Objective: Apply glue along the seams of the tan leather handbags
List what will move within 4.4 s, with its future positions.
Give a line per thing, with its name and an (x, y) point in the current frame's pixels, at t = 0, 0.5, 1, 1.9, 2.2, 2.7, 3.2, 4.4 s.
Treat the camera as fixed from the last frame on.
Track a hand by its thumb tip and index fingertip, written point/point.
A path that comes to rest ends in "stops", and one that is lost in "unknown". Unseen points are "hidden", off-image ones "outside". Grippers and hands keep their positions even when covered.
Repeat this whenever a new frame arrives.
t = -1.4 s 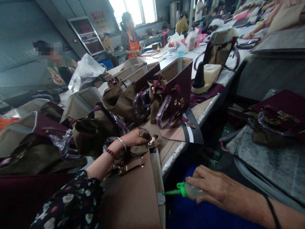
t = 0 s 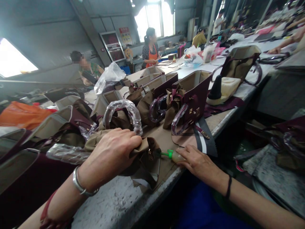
tan leather handbag: (131, 156) (134, 158) (134, 159) (135, 162) (134, 162) (134, 164) (133, 167) (124, 179)
glue bottle with green nozzle: (177, 156) (177, 161) (179, 164) (179, 157) (179, 163) (176, 161) (177, 169) (179, 181)
left hand: (137, 144)/(133, 153) (139, 148)/(135, 156) (139, 150)/(136, 158) (139, 153)/(135, 162) (139, 154)/(134, 163) (140, 155)/(134, 164) (138, 157)/(133, 166) (125, 186)/(121, 195)
right hand: (182, 162)/(175, 152) (182, 167)/(177, 157) (182, 169)/(177, 159) (183, 165)/(178, 156) (182, 169)/(179, 161) (179, 166)/(175, 158) (182, 174)/(177, 165) (183, 189)/(177, 177)

